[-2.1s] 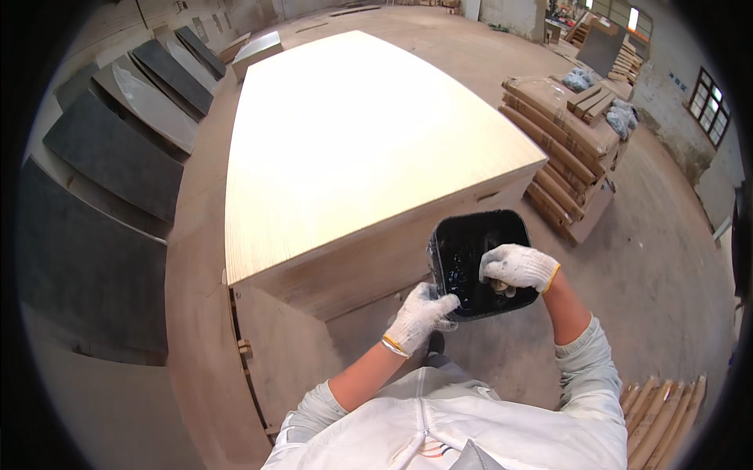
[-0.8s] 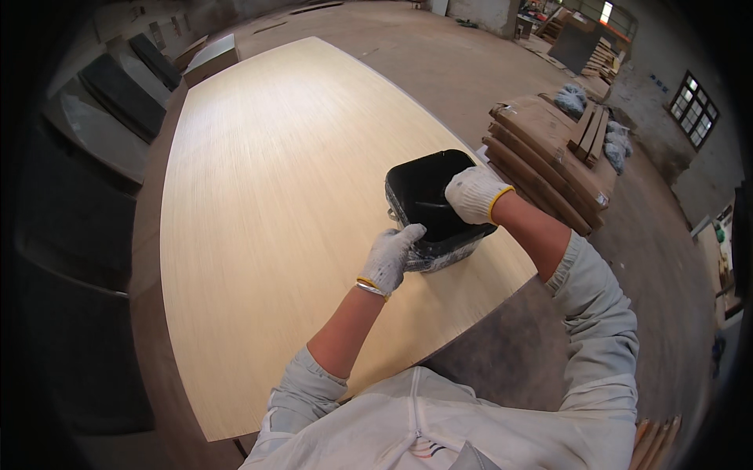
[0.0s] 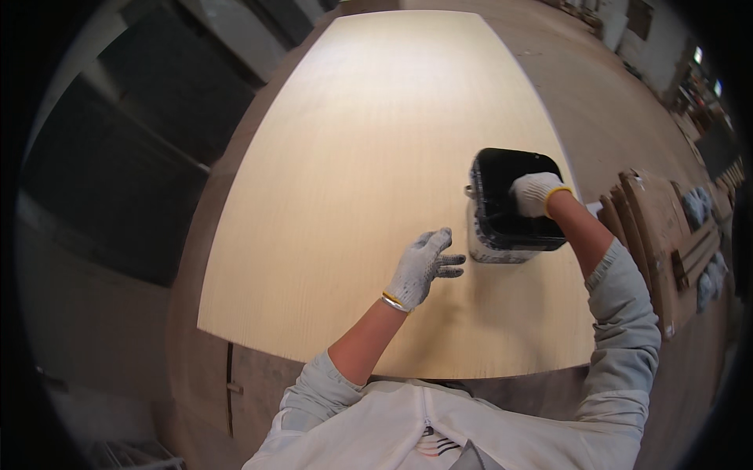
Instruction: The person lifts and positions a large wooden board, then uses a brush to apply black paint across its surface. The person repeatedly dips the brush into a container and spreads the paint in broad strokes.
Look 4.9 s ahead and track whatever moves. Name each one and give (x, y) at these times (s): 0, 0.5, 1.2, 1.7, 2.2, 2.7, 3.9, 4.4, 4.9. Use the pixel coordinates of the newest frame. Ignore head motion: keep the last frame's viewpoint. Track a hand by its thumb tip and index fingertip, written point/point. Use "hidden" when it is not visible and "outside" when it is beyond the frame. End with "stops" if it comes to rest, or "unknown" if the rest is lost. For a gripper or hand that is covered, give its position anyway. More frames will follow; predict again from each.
wide black paint brush: hidden hidden (346, 258) (300, 210) (250, 232) (257, 226) (336, 165) (273, 271) (252, 305)
left hand: (443, 230)/(448, 235) (243, 324)/(245, 321) (217, 305)/(218, 301) (216, 314)/(217, 310) (213, 317)/(215, 314) (216, 308)/(219, 305) (215, 310)/(220, 307) (216, 306)/(220, 303) (223, 314)/(227, 303)
right hand: (526, 206)/(525, 202) (564, 211)/(556, 202) (379, 298)/(370, 271) (314, 220)/(317, 207) (270, 238)/(266, 228) (270, 235)/(272, 226) (343, 177)/(353, 169) (283, 302)/(287, 278) (261, 328)/(266, 312)

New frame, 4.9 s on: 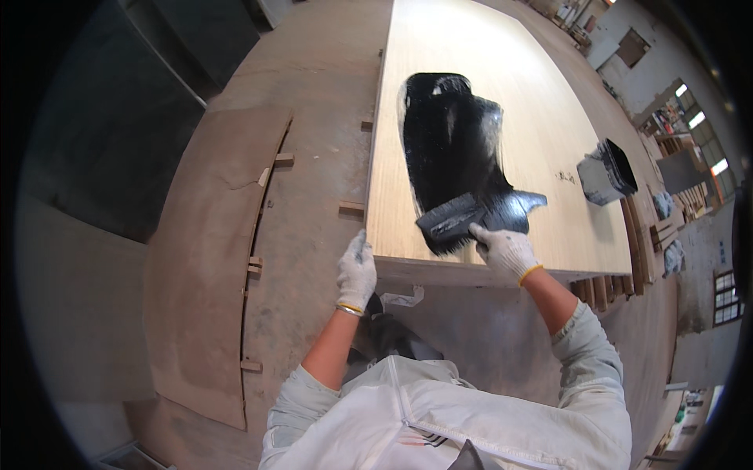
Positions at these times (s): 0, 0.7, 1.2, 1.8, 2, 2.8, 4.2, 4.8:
wide black paint brush: (453, 221) (422, 84) (406, 97) (389, 96) (396, 124) (396, 143) (380, 182) (392, 243)
left hand: (368, 244)/(364, 231) (376, 274)/(367, 252) (380, 283)/(370, 257) (376, 274)/(366, 252) (377, 267)/(368, 250) (334, 435)/(338, 436) (402, 426)/(404, 426) (422, 419)/(422, 418)
right hand: (482, 242)/(475, 227) (451, 88)/(434, 83) (444, 91)/(423, 87) (431, 87)/(405, 86) (442, 115)/(416, 115) (435, 143)/(413, 137) (416, 166)/(407, 163) (436, 219)/(409, 219)

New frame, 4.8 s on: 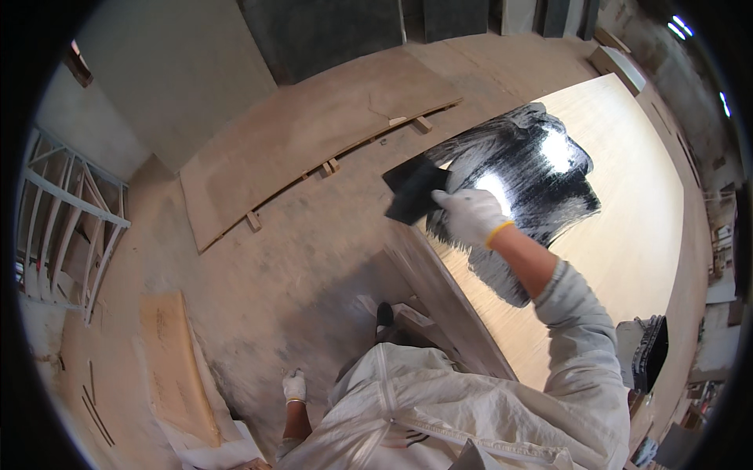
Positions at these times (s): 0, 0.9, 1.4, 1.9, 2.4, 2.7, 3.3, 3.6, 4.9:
wide black paint brush: (416, 193) (438, 202) (438, 212) (509, 309) (491, 252) (479, 252) (517, 291) (529, 331) (536, 337)
left hand: (300, 370)/(300, 371) (322, 419)/(324, 419) (320, 423)/(320, 421) (341, 429)/(342, 426) (334, 441)/(335, 437) (369, 456)/(369, 453) (380, 456)/(380, 454) (371, 455)/(371, 452) (367, 452)/(365, 449)
right hand: (463, 209)/(446, 193) (486, 181)/(457, 187) (487, 193)/(459, 197) (551, 290)/(527, 296) (537, 234)/(508, 241) (530, 228)/(493, 233) (562, 270)/(534, 277) (564, 307)/(539, 316) (576, 326)/(554, 329)

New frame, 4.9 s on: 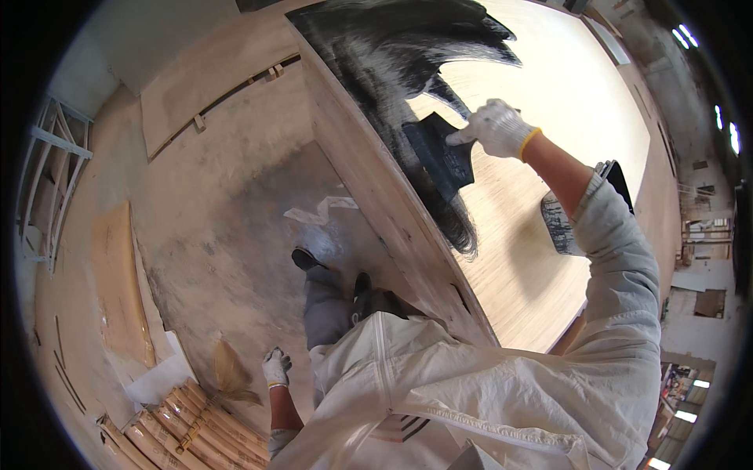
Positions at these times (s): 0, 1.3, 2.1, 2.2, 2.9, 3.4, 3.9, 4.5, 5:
wide black paint brush: (439, 153) (463, 118) (433, 179) (445, 176) (466, 192) (442, 115) (454, 140) (467, 173) (488, 185)
left hand: (276, 348)/(276, 346) (246, 190)/(250, 184) (394, 198)/(411, 174) (395, 178)/(416, 159) (433, 177)/(431, 171) (419, 111)/(415, 107) (429, 121)/(426, 115) (431, 176)/(438, 164) (458, 160)/(467, 162)
right hand: (487, 139)/(461, 145) (497, 119)/(483, 117) (414, 186)/(422, 180) (404, 207)/(412, 191) (481, 324)/(493, 314) (511, 323)/(532, 320) stops

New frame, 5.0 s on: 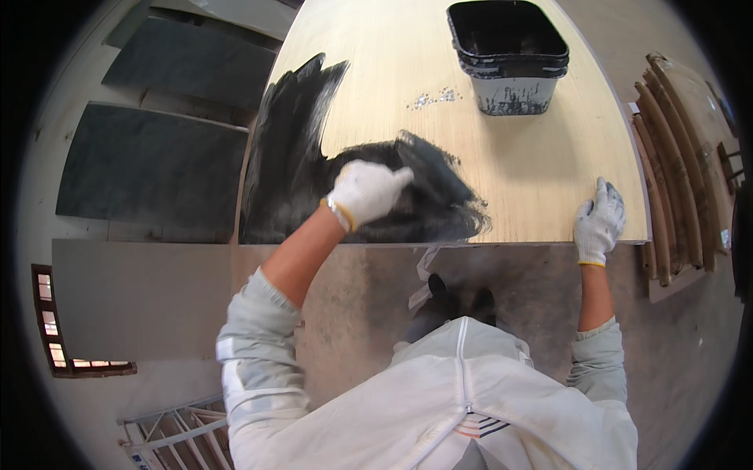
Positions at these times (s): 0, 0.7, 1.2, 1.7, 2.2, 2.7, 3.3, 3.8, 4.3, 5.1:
wide black paint brush: (431, 170) (451, 183) (408, 152) (430, 194) (378, 133) (336, 203) (312, 131) (271, 197) (308, 85) (326, 73)
left hand: (393, 194)/(400, 181) (399, 178)/(416, 169) (370, 169)/(380, 159) (384, 222)/(399, 205) (352, 148)/(357, 137) (319, 232)/(318, 219) (296, 146)/(300, 143) (254, 216)/(259, 205) (291, 89)/(298, 86) (304, 78)/(315, 71)
right hand: (591, 202)/(602, 178) (593, 202)/(605, 179) (589, 201)/(602, 179) (591, 202)/(603, 179) (593, 201)/(604, 177) (598, 205)/(606, 179) (611, 205)/(624, 185) (610, 209)/(631, 201) (611, 212)/(632, 203) (601, 213)/(623, 202)

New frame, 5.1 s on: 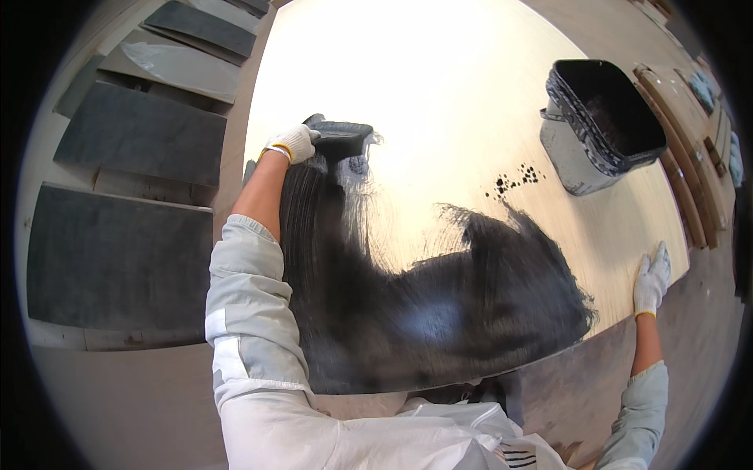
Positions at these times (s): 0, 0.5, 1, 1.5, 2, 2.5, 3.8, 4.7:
wide black paint brush: (340, 139) (369, 145) (355, 219) (367, 198) (392, 204) (390, 176) (449, 237) (286, 245)
left hand: (312, 148)/(323, 137) (330, 151)/(343, 141) (318, 230)/(328, 213) (327, 216)/(342, 200) (342, 199)/(361, 183) (358, 194)/(372, 175) (417, 253)/(410, 241) (269, 271)/(267, 255)

